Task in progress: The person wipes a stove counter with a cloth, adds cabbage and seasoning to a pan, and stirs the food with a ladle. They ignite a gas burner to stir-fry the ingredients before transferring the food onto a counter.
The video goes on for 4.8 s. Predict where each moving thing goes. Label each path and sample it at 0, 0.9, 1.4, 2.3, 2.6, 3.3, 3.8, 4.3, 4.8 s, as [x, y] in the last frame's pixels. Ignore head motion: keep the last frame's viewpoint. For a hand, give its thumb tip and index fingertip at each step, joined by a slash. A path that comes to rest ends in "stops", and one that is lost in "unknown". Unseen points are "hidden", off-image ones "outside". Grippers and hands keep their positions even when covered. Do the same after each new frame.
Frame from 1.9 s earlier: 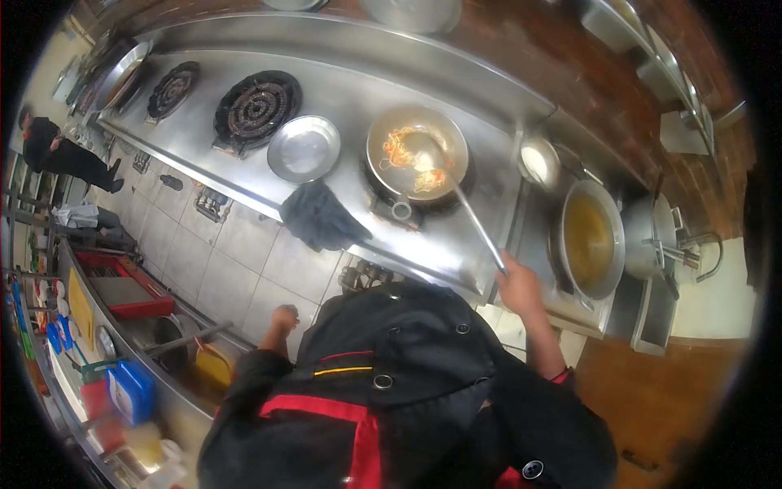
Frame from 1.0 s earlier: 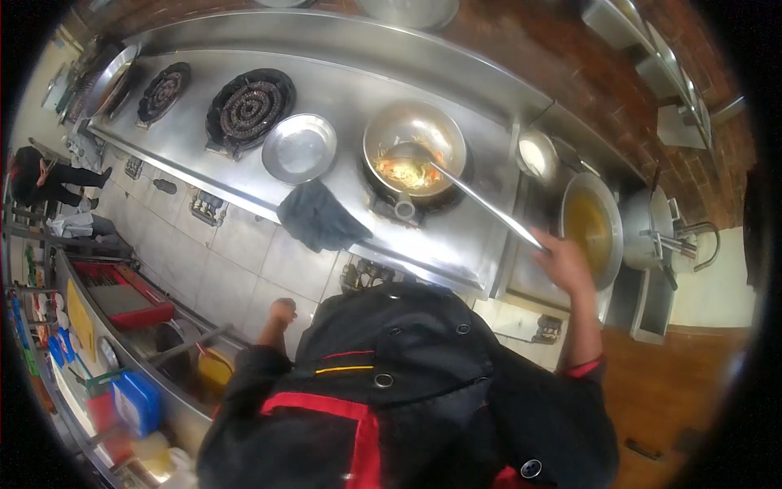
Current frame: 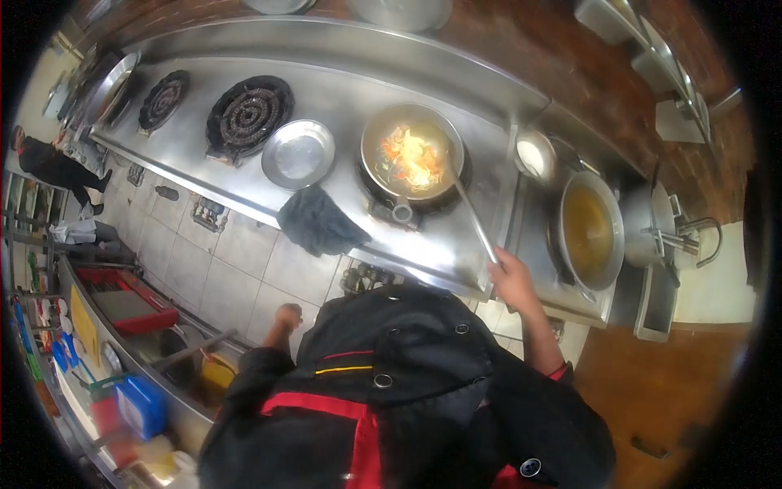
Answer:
long steel ladle: [466, 200] [465, 195] [475, 183] [464, 171] [460, 194] [455, 220] [461, 195] [452, 191] [453, 212]
left hand: [300, 321]/[295, 314] [299, 317]/[295, 310] [300, 312]/[298, 305] [303, 318]/[300, 311] [304, 316]/[300, 310] [302, 307]/[300, 299] [303, 321]/[301, 315] stops
right hand: [493, 264]/[497, 247] [516, 271]/[520, 249] [522, 262]/[522, 243] [494, 237]/[499, 221] [530, 251]/[528, 229] [517, 287]/[517, 269] [498, 266]/[500, 254] [517, 252]/[516, 236] [514, 276]/[516, 261]

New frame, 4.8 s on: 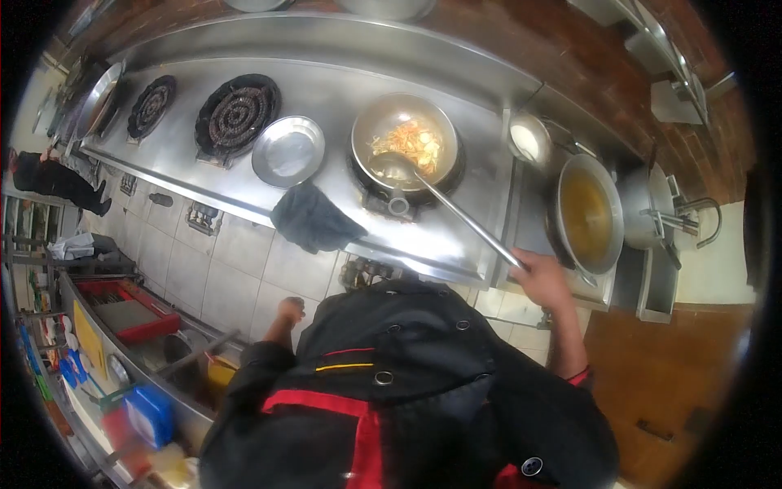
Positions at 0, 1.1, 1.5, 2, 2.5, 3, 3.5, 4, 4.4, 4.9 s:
long steel ladle: [447, 202] [458, 207] [465, 189] [455, 174] [452, 191] [463, 203] [462, 192] [448, 183] [457, 178] [446, 161]
right hand: [513, 265]/[514, 249] [527, 270]/[527, 252] [494, 254]/[498, 239] [502, 236]/[501, 223] [509, 261]/[509, 244] [535, 266]/[536, 246] [503, 257]/[503, 244] [502, 253]/[500, 238] [493, 249]/[496, 233] [491, 230]/[495, 213]

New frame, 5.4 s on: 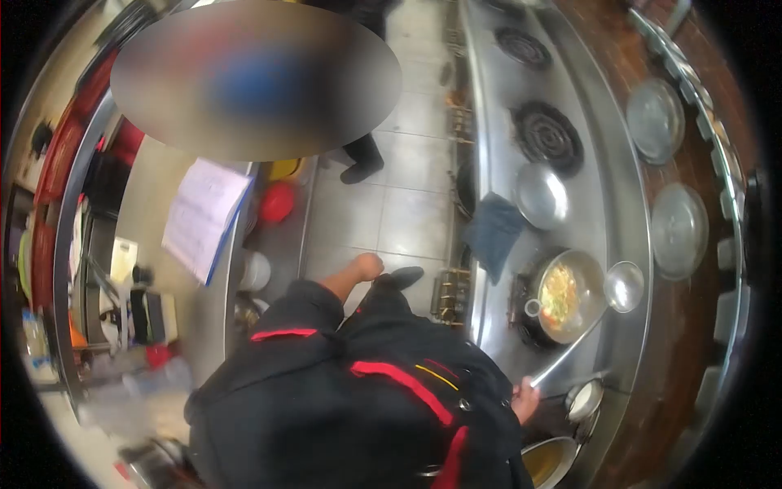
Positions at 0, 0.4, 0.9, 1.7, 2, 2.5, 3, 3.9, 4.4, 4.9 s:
long steel ladle: [584, 336] [583, 311] [541, 263] [540, 325] [565, 350] [571, 385] [555, 352] [568, 336] [554, 341] [561, 341]
squeeze bottle of tan sauce: [196, 89] [196, 89] [196, 89] [228, 69] [472, 182] [555, 268] [535, 270] [316, 100] [241, 88] [216, 117]
left hand: [382, 267]/[378, 266] [284, 221]/[272, 213] [201, 108]/[180, 110] [242, 77]/[228, 63] [449, 190]/[476, 160] [546, 269]/[559, 251] [540, 282]/[554, 255] [325, 96]/[308, 86] [253, 84]/[226, 85] [235, 96]/[213, 101]
right hand: [529, 377]/[527, 380] [533, 344]/[530, 349] [492, 285]/[488, 292] [480, 320]/[479, 326] [491, 360]/[490, 363] [494, 432]/[499, 431] [511, 418]/[522, 415] [538, 414]/[555, 407] [526, 407]/[534, 405] [526, 407]/[534, 406]

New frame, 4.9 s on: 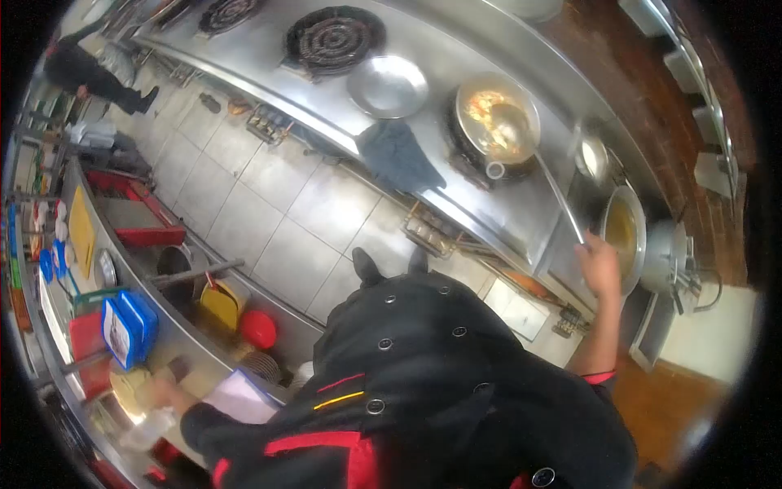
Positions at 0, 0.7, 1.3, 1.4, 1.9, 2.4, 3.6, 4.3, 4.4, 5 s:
long steel ladle: [546, 175] [540, 176] [554, 187] [550, 185] [512, 185] [525, 191] [548, 173] [560, 177] [561, 183] [556, 164]
round red pot holder: hidden hidden hidden hidden hidden hidden [382, 248] [468, 181] [488, 178] [511, 183]
left hand: [150, 350]/[149, 372] [167, 346]/[166, 365] [233, 488]/[219, 486] outside unknown
right hand: [581, 248]/[583, 238] [563, 252]/[568, 241] [551, 236]/[550, 241] [539, 227]/[539, 234] [499, 239]/[500, 247] [509, 261]/[510, 268] [580, 229]/[581, 213] [606, 253]/[607, 240] [610, 249]/[609, 239] [589, 241]/[582, 231]

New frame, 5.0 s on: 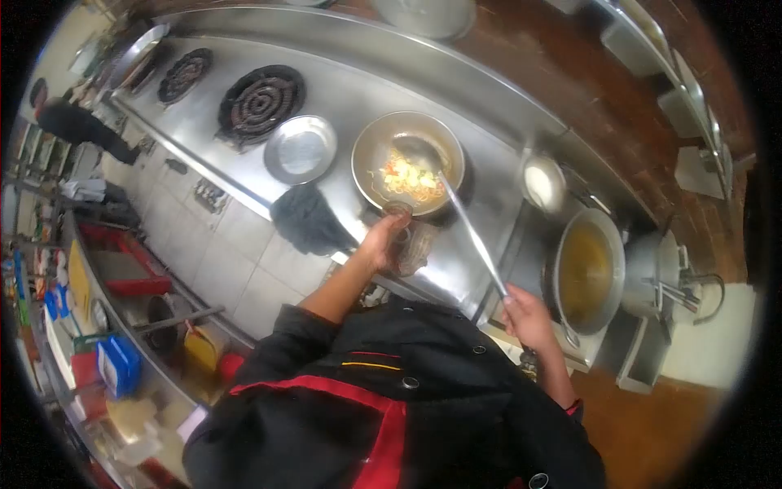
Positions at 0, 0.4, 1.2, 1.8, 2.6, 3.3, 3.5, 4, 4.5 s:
long steel ladle: [461, 214] [425, 171] [309, 170] [307, 176] [313, 182] [266, 209] [260, 215] [253, 226] [234, 205]
small steel wok: [408, 164] [297, 131] [272, 110] [273, 111] [253, 106] [242, 160] [231, 164] [213, 177] [186, 163]
round red pot holder: [409, 242] [300, 219] [237, 188] [236, 188] [240, 179] [221, 236] [213, 243] [205, 263] [185, 244]
left hand: [400, 213]/[409, 219] [292, 198]/[299, 197] [237, 178]/[231, 167] [235, 174]/[237, 163] [231, 164]/[240, 160] [210, 210]/[233, 204] [204, 216]/[229, 213] [190, 235]/[209, 228] [168, 217]/[189, 210]
right hand: [505, 300]/[500, 287] [470, 277]/[466, 261] [342, 258]/[351, 239] [333, 260]/[343, 242] [339, 276]/[348, 258] [369, 287]/[374, 288] [364, 308]/[368, 312] [349, 301]/[351, 301] [340, 299]/[344, 298]

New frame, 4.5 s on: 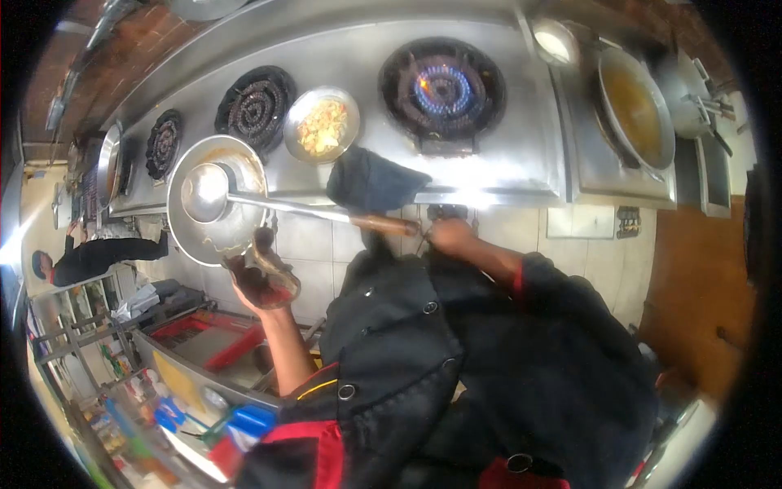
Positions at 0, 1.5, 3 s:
long steel ladle: [291, 207] [235, 154] [119, 273]
small steel wok: [217, 200] [188, 126] [102, 256]
shallow steel plate: [321, 125] [313, 136] [120, 369]
round red pot holder: [263, 275] [199, 200] [107, 246]
left hand: [230, 260]/[248, 239] [181, 179]/[199, 166] [94, 237]/[101, 250]
right hand: [440, 238]/[442, 237] [342, 158]/[341, 161] [133, 373]/[133, 373]

